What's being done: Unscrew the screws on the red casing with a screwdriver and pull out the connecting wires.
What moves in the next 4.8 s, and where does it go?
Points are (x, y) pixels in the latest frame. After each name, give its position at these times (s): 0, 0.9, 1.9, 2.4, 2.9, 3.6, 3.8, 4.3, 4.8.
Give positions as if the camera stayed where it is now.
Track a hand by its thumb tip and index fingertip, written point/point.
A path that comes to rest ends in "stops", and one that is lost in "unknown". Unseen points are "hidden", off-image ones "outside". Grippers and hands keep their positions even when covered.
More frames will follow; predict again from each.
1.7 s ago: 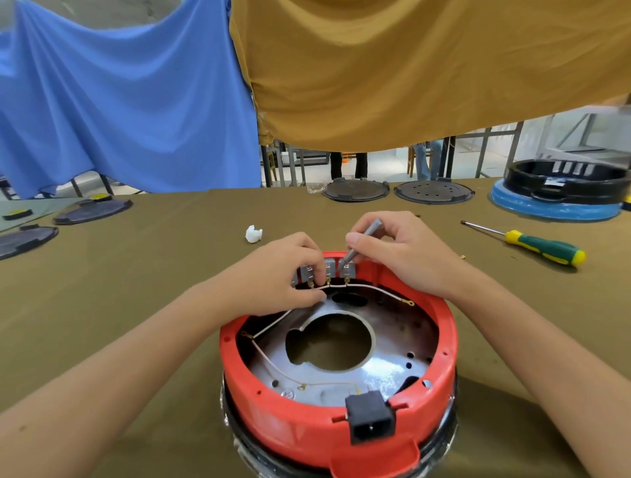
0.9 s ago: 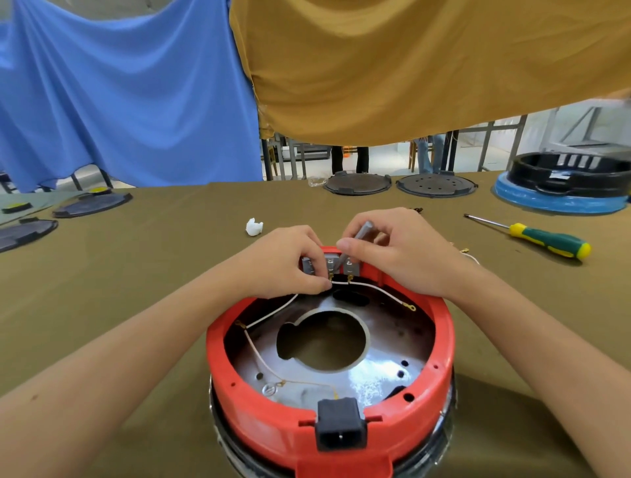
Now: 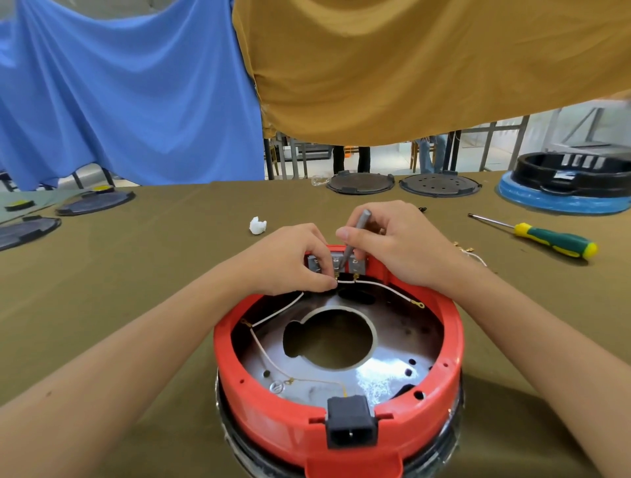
right hand: (338, 228)/(348, 245) (339, 221)/(349, 240) (349, 215)/(356, 236) (343, 222)/(349, 242) (344, 220)/(349, 240) (343, 221)/(350, 243) (336, 233)/(346, 250) (340, 229)/(348, 246) (343, 220)/(349, 242)

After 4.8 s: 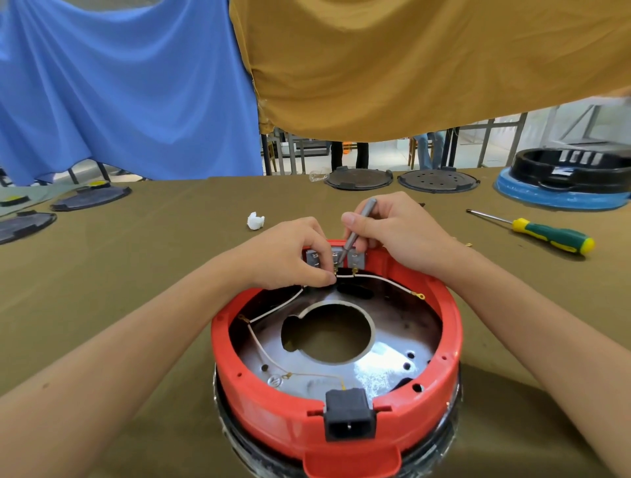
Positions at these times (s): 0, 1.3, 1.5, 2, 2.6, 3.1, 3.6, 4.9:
round red cooker casing: (337, 359) (337, 359) (337, 359) (336, 358) (333, 358) (330, 365) stops
slim gray metal screwdriver bit: (357, 231) (355, 231) (352, 238) (355, 235) (373, 223) (370, 233) (366, 234) (360, 241)
left hand: (337, 278)/(333, 280) (337, 279)/(335, 281) (337, 280)/(334, 281) (316, 249)/(322, 250) (314, 246)/(336, 241) (304, 252)/(325, 248) (338, 285)/(331, 285) (340, 281)/(336, 283)
right hand: (342, 215)/(347, 236) (340, 212)/(348, 236) (335, 219)/(345, 246) (340, 216)/(347, 239) (363, 211)/(362, 228) (356, 215)/(361, 236) (350, 220)/(358, 239) (341, 239)/(350, 252)

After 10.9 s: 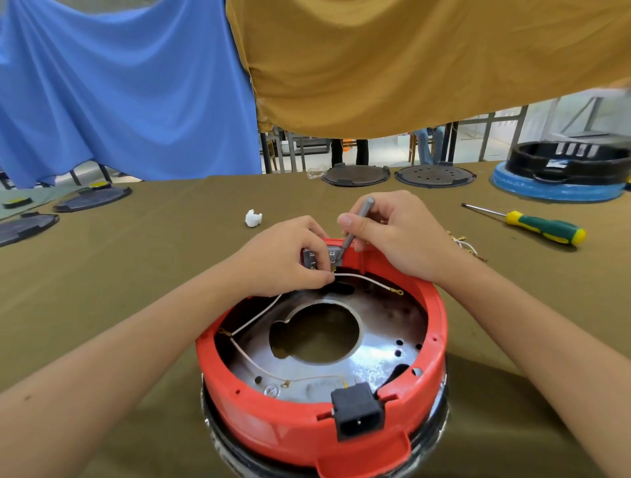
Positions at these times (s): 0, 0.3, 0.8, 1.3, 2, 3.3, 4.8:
round red cooker casing: (322, 358) (322, 358) (322, 358) (322, 358) (322, 358) (320, 350) (311, 305)
slim gray metal screwdriver bit: (354, 230) (350, 234) (353, 232) (354, 232) (351, 229) (367, 199) (401, 220)
white wire harness with brass terminals: (308, 279) (306, 279) (308, 279) (307, 280) (306, 281) (358, 258) (358, 258)
left hand: (335, 276)/(330, 278) (335, 275)/(328, 278) (336, 276)/(330, 278) (333, 277)/(329, 279) (333, 277)/(328, 280) (302, 242)/(320, 230) (242, 254)/(243, 233)
right hand: (337, 217)/(347, 236) (334, 222)/(344, 240) (338, 215)/(346, 237) (339, 211)/(347, 238) (334, 213)/(345, 237) (366, 184)/(353, 203) (388, 240)/(383, 224)

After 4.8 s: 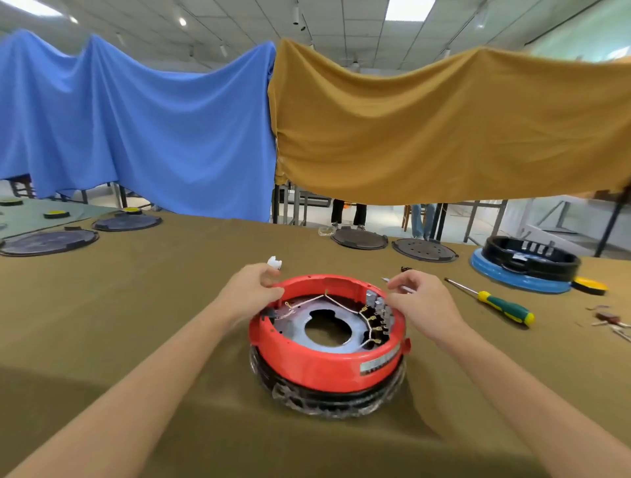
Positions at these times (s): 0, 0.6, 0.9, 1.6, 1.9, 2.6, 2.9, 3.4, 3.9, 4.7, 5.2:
round red cooker casing: (328, 340) (344, 343) (354, 345) (334, 361) (329, 363) stops
slim gray metal screwdriver bit: (399, 286) (392, 279) (406, 281) (395, 290) (392, 283) (375, 282) (368, 282) (369, 284) (366, 281) stops
white wire harness with brass terminals: (360, 313) (360, 313) (360, 313) (360, 313) (360, 313) (378, 351) stops
left hand: (281, 293)/(281, 277) (280, 310)/(299, 298) (307, 300)/(306, 288) (318, 288)/(318, 294) (335, 294)/(335, 287) (355, 304)/(341, 304) (355, 303)/(340, 302) (352, 304)/(337, 303) (354, 307)/(336, 301) (355, 310)/(335, 304) (356, 311)/(338, 306)
right hand: (388, 299)/(386, 287) (376, 290)/(376, 274) (391, 294)/(390, 277) (386, 296)/(380, 291) (383, 281)/(379, 281) (363, 272)/(371, 289) (357, 272)/(367, 288) (358, 272)/(366, 287) (356, 265)/(368, 283) (357, 264)/(369, 284) (362, 259)/(370, 278)

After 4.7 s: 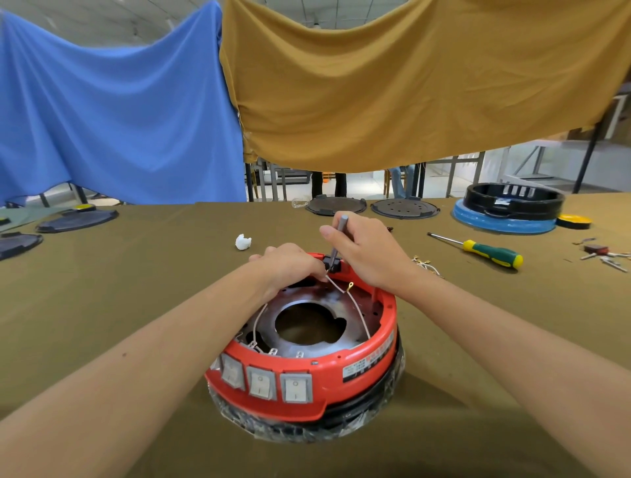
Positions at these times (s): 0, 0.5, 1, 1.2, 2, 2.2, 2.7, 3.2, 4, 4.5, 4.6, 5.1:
slim gray metal screwdriver bit: (336, 241) (340, 240) (340, 239) (339, 239) (343, 229) (351, 225) (357, 216) (369, 198) (395, 140) (344, 190) (353, 189) (372, 176)
white wire harness with brass terminals: (361, 315) (361, 316) (360, 316) (360, 316) (361, 309) (368, 289) (340, 230) (347, 216) (288, 191) (303, 197) (304, 196) (319, 193)
left hand: (330, 277)/(310, 274) (331, 278)/(313, 276) (332, 277)/(318, 276) (332, 277)/(320, 277) (318, 253)/(306, 268) (304, 224)/(307, 238) (259, 208)/(265, 208) (313, 195)/(297, 150) (294, 202)/(310, 201) (265, 190)/(276, 187) (266, 193)/(278, 190) (288, 206)/(293, 199)
right hand: (324, 225)/(341, 245) (329, 218)/(342, 239) (329, 218)/(341, 241) (325, 221)/(340, 243) (336, 214)/(334, 235) (337, 216)/(335, 232) (336, 232)/(342, 221) (342, 210)/(349, 197) (358, 159)/(377, 143) (335, 197)/(334, 196) (340, 192)/(338, 190) (352, 187)/(358, 170)

